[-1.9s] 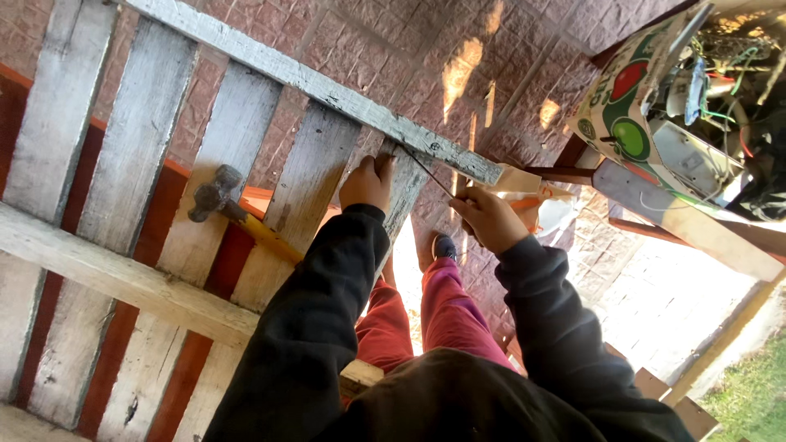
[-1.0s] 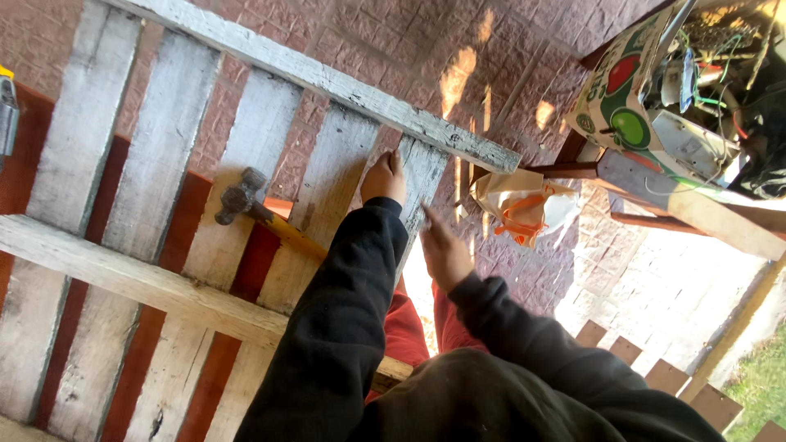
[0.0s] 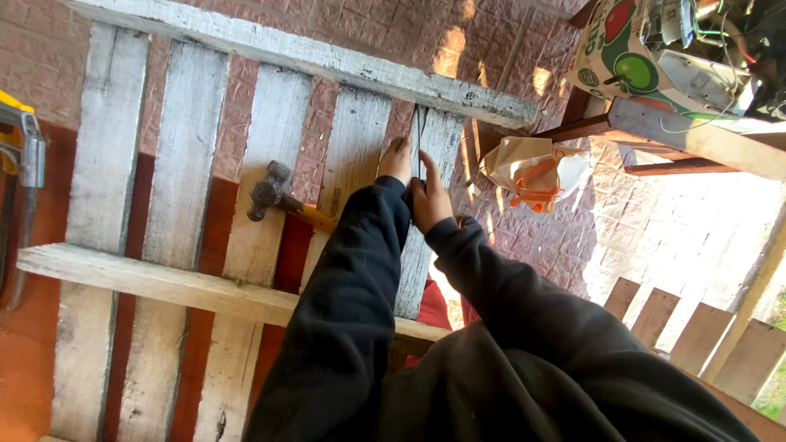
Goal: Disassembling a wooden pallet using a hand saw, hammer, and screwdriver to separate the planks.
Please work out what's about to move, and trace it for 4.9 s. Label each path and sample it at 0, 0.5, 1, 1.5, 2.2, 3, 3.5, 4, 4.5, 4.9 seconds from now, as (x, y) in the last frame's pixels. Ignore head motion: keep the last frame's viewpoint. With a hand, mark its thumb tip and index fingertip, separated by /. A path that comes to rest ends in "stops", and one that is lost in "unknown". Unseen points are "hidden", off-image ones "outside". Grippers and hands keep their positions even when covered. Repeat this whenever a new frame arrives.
black and green screwdriver: (418, 172) (417, 191) (417, 191) (417, 191) (417, 191) (417, 191) (417, 191) (425, 175) (444, 172) (461, 153)
yellow-handled ball-peen hammer: (290, 205) (275, 202) (292, 212) (414, 319) (431, 325) (425, 288) (319, 254) stops
left hand: (411, 148)/(407, 139) (304, 203)/(313, 183) (317, 297)/(318, 286) (312, 294)/(311, 284) (312, 291)/(317, 290) stops
right hand: (416, 179)/(421, 150) (322, 273)/(320, 227) (311, 239)/(325, 214) (428, 337)/(438, 324) (455, 340)/(462, 320) (449, 303)/(453, 283) (357, 266)/(352, 238) (426, 224)/(413, 219) (460, 212)/(452, 206) (459, 183)/(470, 171)

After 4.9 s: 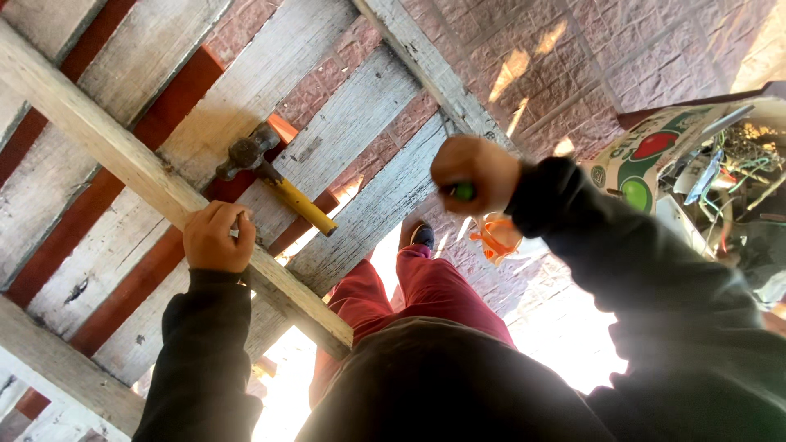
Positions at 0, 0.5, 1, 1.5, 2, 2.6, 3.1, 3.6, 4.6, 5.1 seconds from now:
black and green screwdriver: (456, 172) (426, 190) (398, 183) stops
yellow-handled ball-peen hammer: (273, 177) (273, 177) (273, 177) (273, 177) (277, 175) (318, 278) (322, 295) (352, 255) (363, 284) (347, 310)
left hand: (244, 216)/(247, 217) (245, 215)/(248, 216) (246, 220)/(246, 224) (301, 221)/(305, 220) (179, 213)/(161, 192) (182, 173)/(170, 150) (169, 181)/(174, 159) (179, 171)/(177, 160) stops
right hand: (436, 198)/(452, 194) (389, 233)/(403, 235) (354, 222)/(369, 216) (343, 220)/(361, 195) (284, 210)/(298, 180) (312, 302)/(329, 285) (323, 317)/(339, 302) (347, 284)/(363, 268) (372, 308)/(377, 286) (364, 333)/(365, 309)

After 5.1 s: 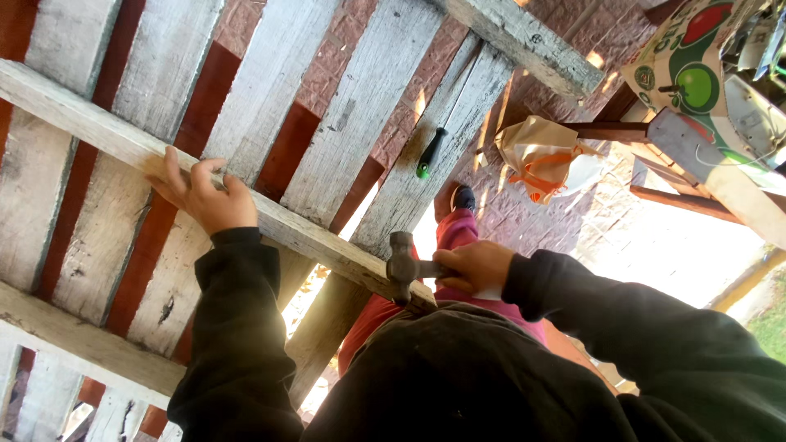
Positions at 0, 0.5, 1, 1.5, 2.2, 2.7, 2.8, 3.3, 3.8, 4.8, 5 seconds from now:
yellow-handled ball-peen hammer: (422, 269) (421, 259) (411, 253) (426, 213) (428, 208) (418, 278) (419, 277) (413, 280) (396, 291) (397, 287) (398, 277)
right hand: (444, 289)/(437, 266) (437, 278)/(435, 259) (421, 272)/(423, 257) (432, 231)/(440, 215) (438, 229)/(440, 212) (430, 298)/(429, 277) (433, 296)/(429, 271) (427, 300)/(423, 277) (410, 311)/(401, 282) (410, 306)/(415, 285) (406, 301)/(413, 279)

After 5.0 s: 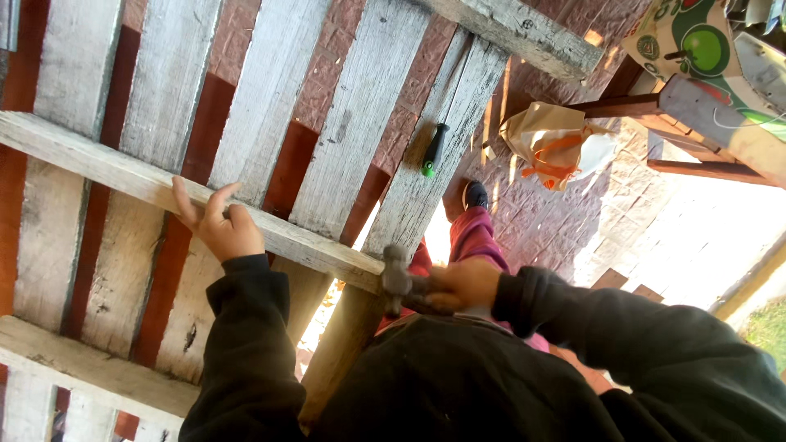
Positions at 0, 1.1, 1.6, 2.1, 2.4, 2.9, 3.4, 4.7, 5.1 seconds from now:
black and green screwdriver: (442, 126) (442, 126) (442, 126) (442, 126) (442, 126) (440, 127) (446, 124) (484, 97) (464, 110)
yellow-handled ball-peen hammer: (415, 285) (427, 285) (433, 225) (421, 235) (322, 157) (310, 140) stops
left hand: (230, 206)/(238, 186) (229, 210)/(229, 182) (227, 209)/(236, 190) (231, 214)/(236, 192) (229, 212)/(206, 178) (237, 214)/(205, 182) (237, 212)/(224, 187) (237, 209)/(236, 194) (241, 210)/(236, 192)
right hand: (426, 309)/(431, 286) (437, 304)/(446, 288) (440, 248)/(450, 236) (430, 259)/(445, 242) (340, 189)/(343, 165) (412, 185)/(401, 174) (432, 185)/(429, 175) (491, 180)/(497, 168) (449, 189)/(467, 173)

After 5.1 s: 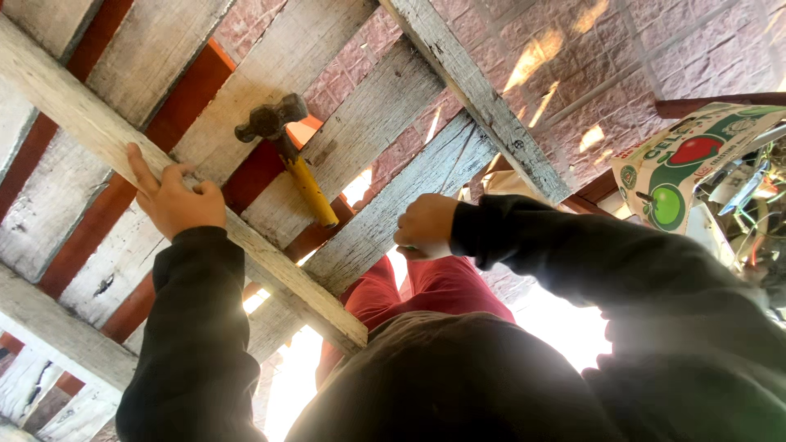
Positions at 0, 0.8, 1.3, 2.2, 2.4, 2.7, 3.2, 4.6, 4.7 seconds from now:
black and green screwdriver: (437, 194) (438, 190) (464, 201) (419, 184) (433, 195) (437, 195) (437, 197) (453, 189) (433, 193)
right hand: (399, 251)/(422, 241) (395, 241)/(415, 236) (449, 267)/(470, 255) (363, 221)/(375, 217) (392, 248)/(397, 231) (385, 238)/(398, 233) (398, 244)/(403, 235) (429, 254)/(436, 245) (394, 238)/(415, 235)

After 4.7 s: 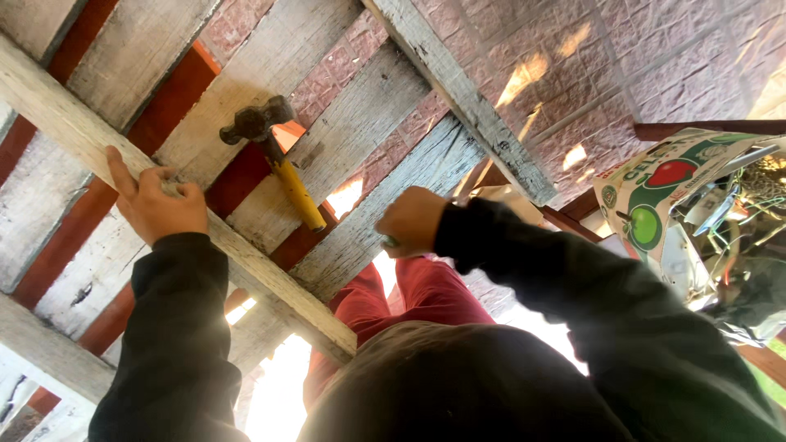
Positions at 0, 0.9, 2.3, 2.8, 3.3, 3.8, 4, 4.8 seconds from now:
black and green screwdriver: (421, 190) (529, 123) (555, 33) (507, 39) (511, 21) (505, 37) (499, 35) (505, 19)
left hand: (174, 192)/(175, 176) (171, 194)/(171, 183) (495, 146)/(473, 156) (484, 115)/(443, 140) (482, 100)/(449, 126) (472, 85)/(465, 115) (470, 82)/(470, 108) (450, 119)/(438, 133)
right hand: (382, 239)/(403, 236) (600, 88)/(582, 91) (595, 18)/(567, 23) (537, 15)/(516, 29) (529, 11)/(512, 27) (531, 22)/(503, 38) (531, 12)/(497, 37) (471, 63)/(497, 44)

